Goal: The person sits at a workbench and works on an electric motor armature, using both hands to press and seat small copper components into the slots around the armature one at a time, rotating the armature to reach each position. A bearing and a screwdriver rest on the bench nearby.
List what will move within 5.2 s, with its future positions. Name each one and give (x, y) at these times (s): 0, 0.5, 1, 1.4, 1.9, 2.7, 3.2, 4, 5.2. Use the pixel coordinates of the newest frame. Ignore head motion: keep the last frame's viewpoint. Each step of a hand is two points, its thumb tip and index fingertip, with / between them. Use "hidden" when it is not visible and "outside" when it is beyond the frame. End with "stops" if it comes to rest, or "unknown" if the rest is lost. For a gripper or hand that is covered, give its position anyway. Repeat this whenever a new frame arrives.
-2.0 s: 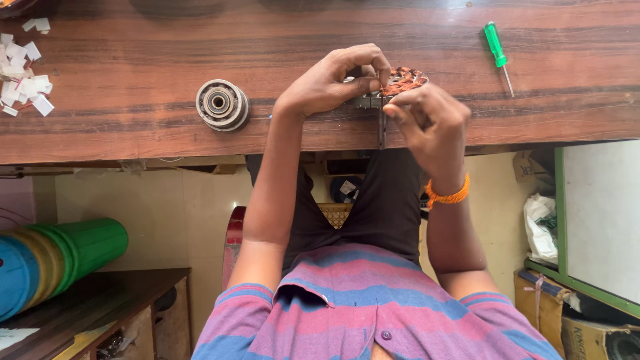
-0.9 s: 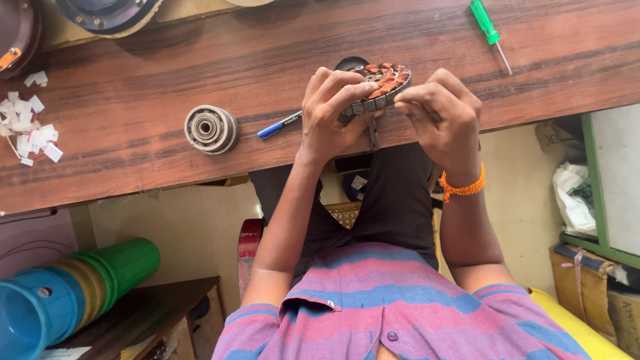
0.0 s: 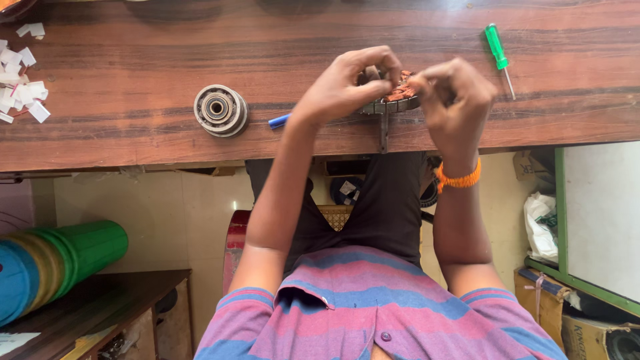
left hand: (389, 88)/(394, 80) (373, 99)/(378, 90) (401, 118)/(401, 87) (397, 116)/(398, 91) (406, 78)/(402, 58) (385, 116)/(390, 93) (396, 113)/(394, 91) (401, 83)/(401, 74) (400, 113)/(395, 89)
right hand: (410, 73)/(422, 79) (382, 128)/(385, 127) (412, 128)/(417, 126) (413, 98)/(420, 97) (407, 57)/(422, 56) (379, 133)/(382, 132) (416, 113)/(424, 107) (412, 62)/(424, 63) (421, 113)/(427, 106)

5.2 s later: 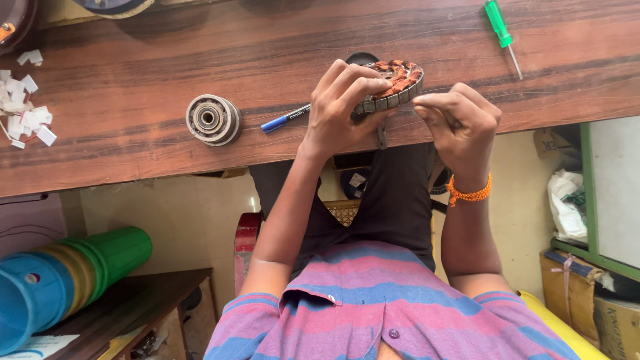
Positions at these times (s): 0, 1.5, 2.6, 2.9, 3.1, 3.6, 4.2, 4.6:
left hand: (395, 106)/(387, 82) (393, 121)/(388, 79) (389, 74)/(392, 66) (346, 70)/(357, 64) (386, 94)/(394, 71) (379, 96)/(379, 85) (396, 112)/(377, 85) (395, 107)/(375, 89)
right hand: (417, 105)/(423, 96) (392, 123)/(388, 126) (402, 46)/(418, 47) (388, 97)/(402, 98) (396, 82)/(409, 85) (388, 113)/(397, 112) (394, 121)/(398, 124) (420, 99)/(427, 96)

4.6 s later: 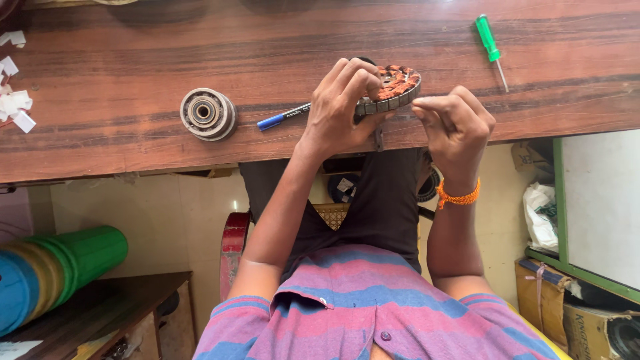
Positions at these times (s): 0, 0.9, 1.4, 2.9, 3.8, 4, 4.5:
left hand: (391, 111)/(373, 92) (397, 73)/(396, 66) (379, 89)/(383, 80) (400, 115)/(390, 87) (372, 99)/(377, 89) (380, 134)/(388, 83) (397, 113)/(400, 84)
right hand: (415, 105)/(422, 102) (400, 39)/(416, 41) (387, 113)/(399, 117) (396, 60)/(400, 62) (374, 122)/(377, 124) (389, 124)/(383, 123) (422, 102)/(427, 101)

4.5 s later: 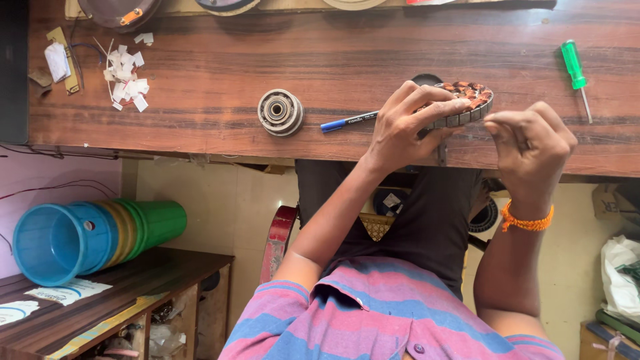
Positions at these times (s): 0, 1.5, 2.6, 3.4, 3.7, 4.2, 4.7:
left hand: (459, 131)/(466, 102) (455, 96)/(458, 77) (451, 128)/(451, 102) (455, 97)/(454, 90) (435, 112)/(439, 103) (444, 114)/(444, 103) (454, 129)/(458, 102)
right hand: (487, 123)/(494, 123) (460, 75)/(481, 75) (475, 134)/(483, 128) (461, 81)/(479, 83) (439, 132)/(447, 129) (439, 139)/(445, 146) (488, 126)/(493, 129)

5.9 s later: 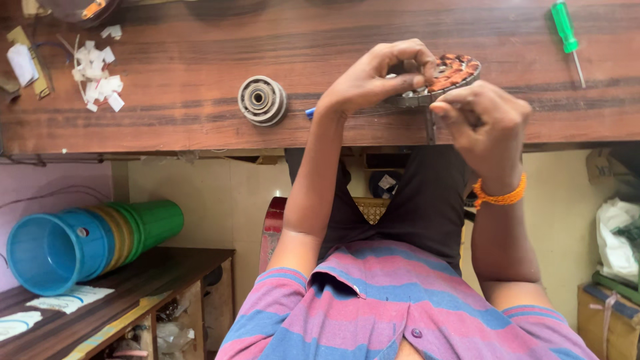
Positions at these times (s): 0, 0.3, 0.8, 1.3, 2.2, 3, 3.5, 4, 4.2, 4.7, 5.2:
left hand: (424, 84)/(426, 77) (431, 85)/(431, 76) (446, 107)/(449, 75) (439, 106)/(437, 77) (419, 89)/(423, 80) (442, 105)/(442, 78) (440, 73)/(429, 41) (418, 85)/(422, 53) (437, 86)/(439, 73) (419, 94)/(427, 80) (440, 107)/(441, 79)
right hand: (436, 100)/(450, 102) (433, 112)/(441, 117) (464, 103)/(473, 105) (448, 68)/(458, 72) (423, 112)/(430, 113) (471, 94)/(479, 95) (448, 46)/(460, 46) (439, 73)/(455, 77) (439, 73)/(454, 76) (417, 116)/(424, 120) (470, 109)/(475, 110)

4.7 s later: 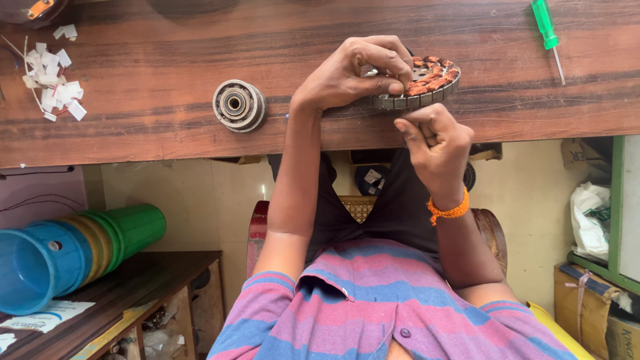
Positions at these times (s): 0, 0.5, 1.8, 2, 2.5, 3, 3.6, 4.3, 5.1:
left hand: (403, 97)/(410, 82) (424, 108)/(424, 81) (400, 90)/(409, 80) (419, 131)/(422, 79) (430, 109)/(435, 77) (434, 69)/(431, 47) (401, 92)/(412, 80) (431, 108)/(433, 79) (399, 90)/(408, 82)
right hand: (401, 118)/(408, 122) (454, 110)/(459, 111) (411, 114)/(422, 117) (421, 115)/(424, 122) (450, 91)/(461, 89) (436, 45)/(450, 43) (411, 114)/(420, 120) (453, 83)/(459, 82) (425, 76)/(440, 85)

